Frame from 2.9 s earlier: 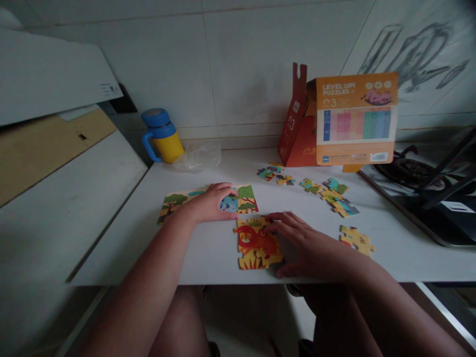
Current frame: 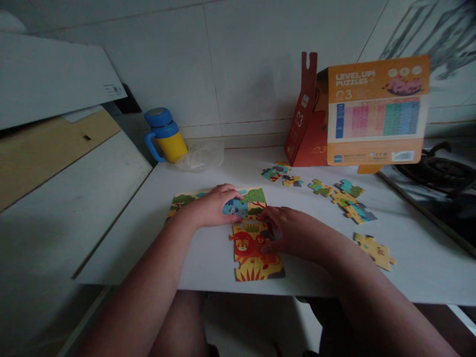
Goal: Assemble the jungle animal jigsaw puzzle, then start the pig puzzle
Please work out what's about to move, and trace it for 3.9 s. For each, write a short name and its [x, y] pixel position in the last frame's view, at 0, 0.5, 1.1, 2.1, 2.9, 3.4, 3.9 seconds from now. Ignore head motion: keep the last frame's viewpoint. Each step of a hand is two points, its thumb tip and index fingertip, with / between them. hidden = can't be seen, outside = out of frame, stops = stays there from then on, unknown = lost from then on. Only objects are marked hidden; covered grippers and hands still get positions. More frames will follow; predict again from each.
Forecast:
left hand: [238, 220]/[243, 201] [242, 244]/[234, 225] [238, 250]/[235, 228] [239, 231]/[234, 226] [240, 228]/[234, 226] stops
right hand: [265, 249]/[263, 222] [269, 252]/[269, 227] [270, 253]/[271, 225] [269, 242]/[270, 226] [268, 240]/[270, 224] [270, 240]/[271, 225] [268, 236]/[271, 223]

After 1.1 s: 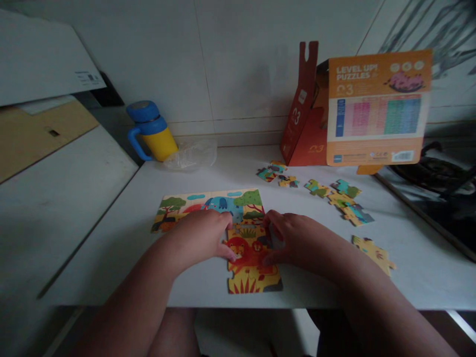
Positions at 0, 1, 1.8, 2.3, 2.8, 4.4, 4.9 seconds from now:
left hand: [232, 259]/[228, 234] [233, 237]/[227, 232] [234, 234]/[227, 232] [234, 233]/[228, 231] [233, 232]/[227, 230] [230, 228]/[231, 228] [228, 230]/[230, 231]
right hand: [267, 261]/[267, 229] [266, 248]/[267, 231] [264, 246]/[266, 228] [266, 246]/[267, 229] [264, 242]/[267, 228] [257, 245]/[247, 238] [257, 246]/[244, 239]

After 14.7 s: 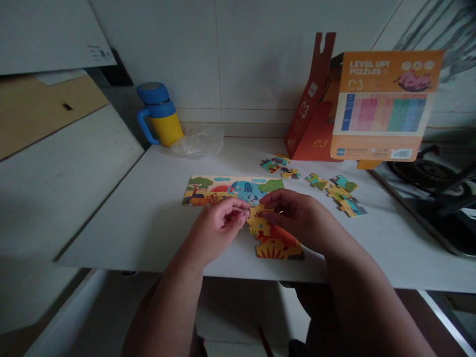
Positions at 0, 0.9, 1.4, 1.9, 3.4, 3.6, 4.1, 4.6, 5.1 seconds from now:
yellow puzzle piece with grass tufts: [257, 220] [199, 197] [228, 209] [233, 210] [241, 215] stops
left hand: [249, 214]/[250, 210] [198, 200]/[193, 199] [222, 213]/[220, 206] [226, 217]/[225, 208] [237, 229]/[230, 217] [238, 230]/[232, 213] [240, 231]/[235, 213] [242, 229]/[238, 212] [243, 229]/[240, 208]
right hand: [264, 216]/[262, 207] [272, 206]/[269, 205] [270, 208]/[269, 210] [269, 209]/[267, 212] [266, 212]/[264, 215] stops

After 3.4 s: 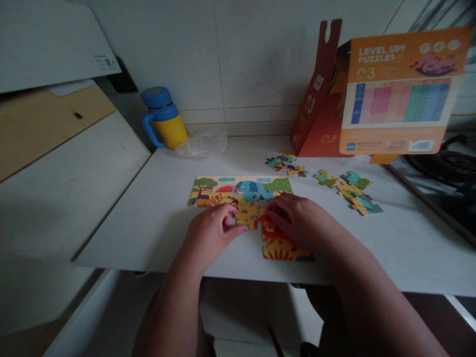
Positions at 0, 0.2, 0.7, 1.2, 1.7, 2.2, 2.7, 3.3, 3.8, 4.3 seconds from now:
left hand: [243, 229]/[236, 217] [244, 231]/[237, 213] [246, 231]/[240, 213] [248, 229]/[244, 212] [249, 229]/[245, 208] [248, 227]/[247, 208] [251, 228]/[256, 223] [249, 226]/[254, 215] [249, 225]/[250, 218] [249, 224]/[249, 220]
right hand: [272, 212]/[270, 215] [273, 213]/[271, 215] [272, 213]/[271, 216] [271, 213]/[270, 215] [271, 214]/[270, 213] [271, 213]/[269, 213] [271, 214]/[270, 212] [270, 213]/[269, 211] [271, 213]/[269, 212] [329, 203]/[336, 194]

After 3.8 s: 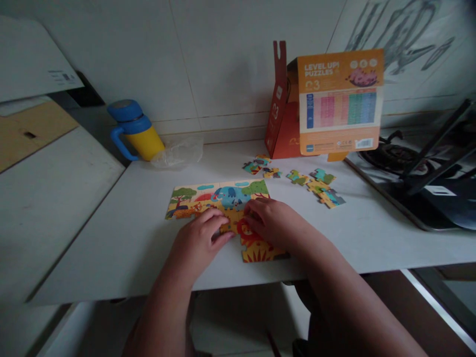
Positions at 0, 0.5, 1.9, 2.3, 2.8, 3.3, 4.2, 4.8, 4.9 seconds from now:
teal, yellow and gray puzzle piece: [331, 198] hidden [229, 219] [228, 219] [230, 218] [190, 225] [168, 231] [165, 232] [163, 233]
left hand: [229, 232]/[229, 225] [228, 232]/[229, 227] [228, 235]/[224, 209] [227, 235]/[223, 209] [225, 235]/[222, 210] [190, 241]/[189, 220] [162, 243]/[172, 219] [171, 240]/[172, 226] [168, 240]/[172, 224]
right hand: [248, 218]/[247, 217] [300, 202]/[306, 192] [234, 213]/[240, 208] [235, 212]/[241, 210] [243, 207]/[240, 210] [243, 212]/[242, 210] [237, 215]/[239, 219] [236, 217]/[239, 224] [237, 217]/[240, 223]

